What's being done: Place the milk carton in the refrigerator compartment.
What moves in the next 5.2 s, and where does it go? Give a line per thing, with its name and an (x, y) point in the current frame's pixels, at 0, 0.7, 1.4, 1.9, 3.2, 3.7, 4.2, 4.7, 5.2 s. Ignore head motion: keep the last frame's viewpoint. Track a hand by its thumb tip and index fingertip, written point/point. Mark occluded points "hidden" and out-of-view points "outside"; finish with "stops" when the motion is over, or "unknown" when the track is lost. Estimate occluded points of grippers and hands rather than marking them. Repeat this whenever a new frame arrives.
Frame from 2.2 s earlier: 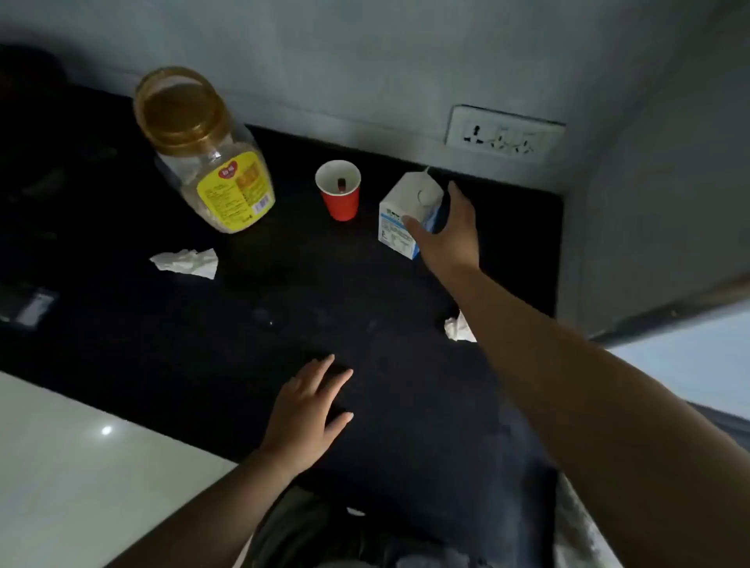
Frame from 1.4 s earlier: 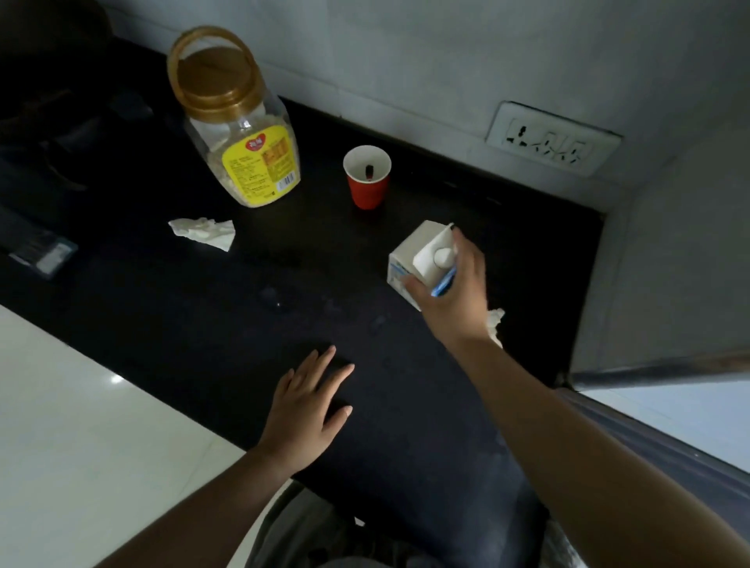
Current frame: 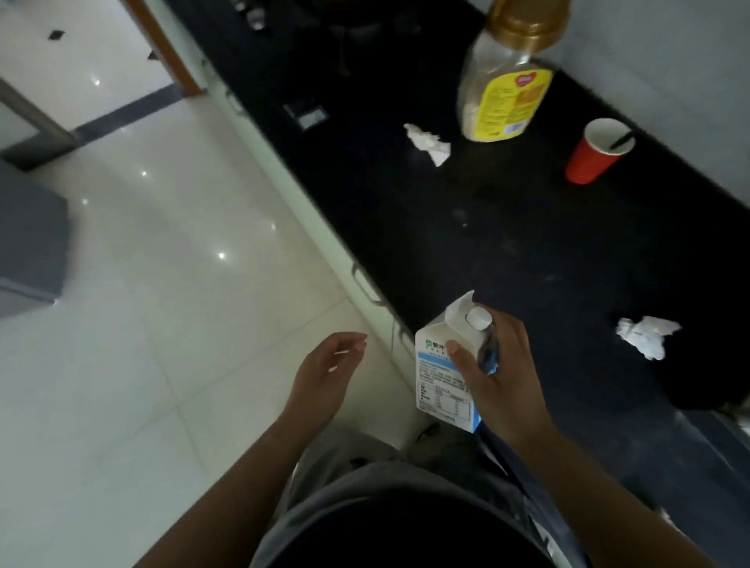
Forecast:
white and blue milk carton: (454, 363) outside outside outside outside outside outside outside outside
left hand: (361, 347)/(370, 339) outside outside outside outside outside outside outside outside
right hand: (448, 348)/(469, 309) outside outside outside outside outside outside outside outside

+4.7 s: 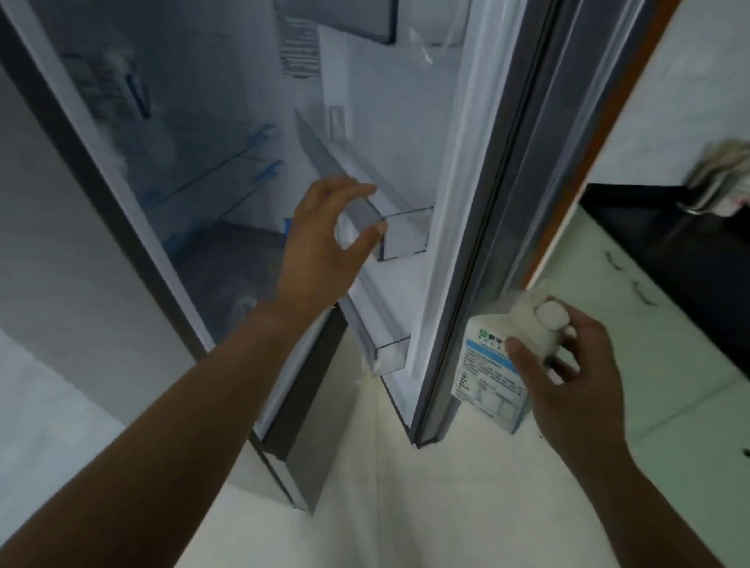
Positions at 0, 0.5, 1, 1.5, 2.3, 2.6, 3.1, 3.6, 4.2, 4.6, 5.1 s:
white and blue milk carton: (506, 360) (512, 312) (541, 253) (524, 220) (267, 145) (225, 117) (191, 110) stops
gray upper refrigerator door: (463, 187) (462, 150) (482, 115) (351, 83) stops
left hand: (380, 223)/(370, 194) (461, 193)/(464, 175) (473, 170)/(478, 151) (472, 156)/(468, 134) (198, 181)/(173, 171) (191, 190)/(166, 189) (182, 186)/(163, 184) (179, 185)/(162, 181) (179, 185)/(162, 184) (189, 196)/(162, 183) (265, 164)/(249, 149)
right hand: (506, 340)/(542, 307) (514, 299)/(546, 265) (540, 235)/(564, 216) (521, 206)/(539, 186) (256, 126)/(262, 102) (212, 98)/(216, 72) (180, 91)/(183, 73) (193, 116)/(192, 70) (196, 123)/(196, 72) (208, 119)/(209, 75) (345, 101)/(348, 83)

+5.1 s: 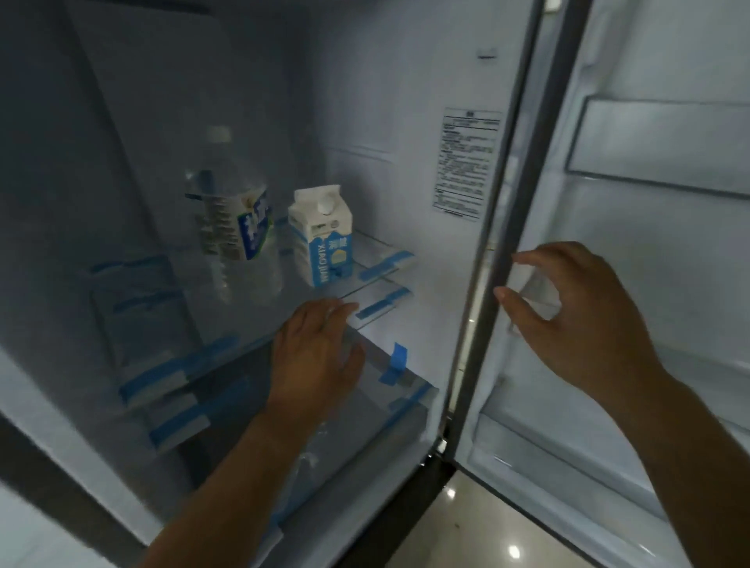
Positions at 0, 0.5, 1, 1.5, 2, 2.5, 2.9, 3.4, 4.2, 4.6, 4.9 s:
gray upper refrigerator door: (639, 258) (639, 258) outside outside outside outside outside outside (348, 329) (310, 302) (339, 364)
left hand: (359, 342)/(351, 309) (603, 373)/(601, 331) (700, 402)/(665, 352) outside outside outside outside unknown
right hand: (500, 292)/(514, 261) outside outside outside outside unknown

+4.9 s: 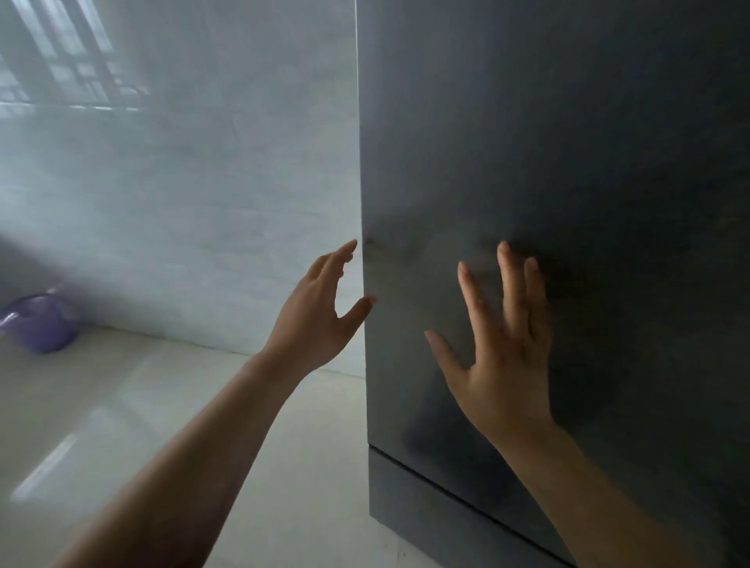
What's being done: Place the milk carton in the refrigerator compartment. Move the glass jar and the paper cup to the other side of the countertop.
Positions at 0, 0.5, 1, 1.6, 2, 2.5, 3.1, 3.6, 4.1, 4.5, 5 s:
gray upper refrigerator door: (551, 258) (446, 440) (446, 440) hidden hidden hidden hidden hidden hidden hidden hidden
left hand: (375, 294)/(353, 236) outside outside outside outside outside unknown
right hand: (427, 325)/(469, 262) outside/(361, 528) outside outside outside outside unknown

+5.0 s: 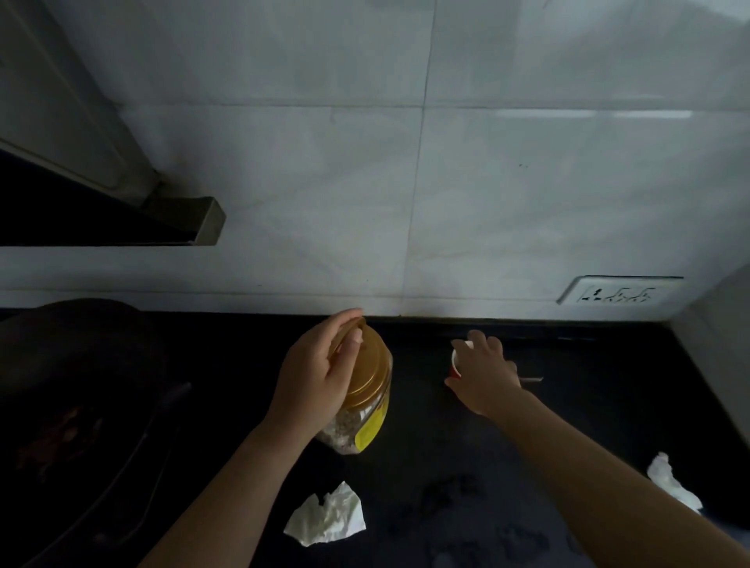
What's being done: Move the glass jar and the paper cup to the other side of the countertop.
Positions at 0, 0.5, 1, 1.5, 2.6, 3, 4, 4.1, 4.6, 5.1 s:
clear jar with gold lid and yellow label: (356, 392) (358, 394) (356, 404) outside outside hidden hidden hidden outside outside
red paper cup with a spoon: (461, 361) (452, 384) (469, 463) outside outside hidden outside outside outside outside
left hand: (358, 330)/(362, 308) (355, 330)/(358, 312) (362, 337)/(367, 332) outside unknown
right hand: (445, 376)/(453, 340) (445, 381)/(453, 342) (459, 480)/(477, 419) outside unknown

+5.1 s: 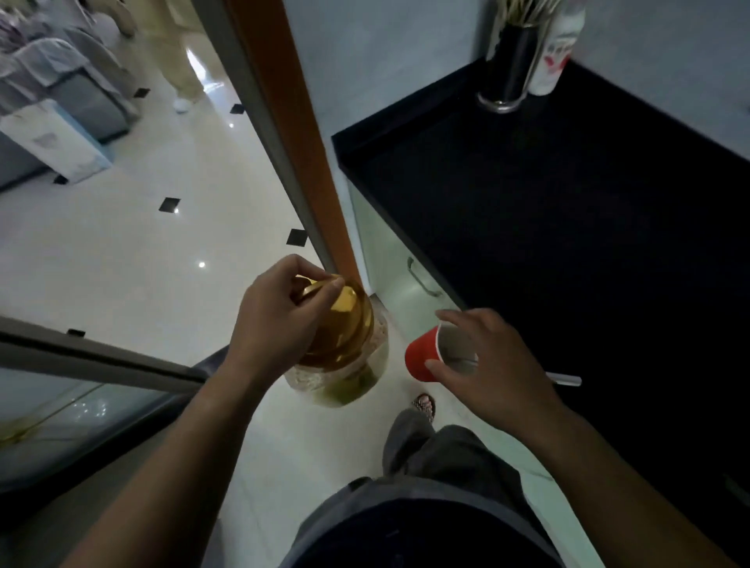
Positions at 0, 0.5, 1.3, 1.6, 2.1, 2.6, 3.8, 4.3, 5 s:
clear jar with gold lid and yellow label: (340, 343) (405, 157) (535, 84) (593, 73) (605, 67) (606, 70) (607, 64) stops
red paper cup with a spoon: (436, 353) (483, 174) (574, 93) (601, 82) (607, 85) (614, 88) (596, 112) (590, 119) (607, 89)
left hand: (344, 278)/(333, 272) (429, 68)/(422, 67) outside outside outside (625, 41)/outside (526, 136)/(538, 123) (517, 147)/(529, 137) (535, 123)/(548, 114)
right hand: (423, 359)/(435, 303) (471, 180)/(490, 139) (560, 84)/(610, 57) (587, 75)/(639, 44) (592, 82)/(639, 52) (596, 85)/(640, 59) (582, 111)/(614, 90) (574, 117)/(608, 100) (562, 101)/(585, 96)

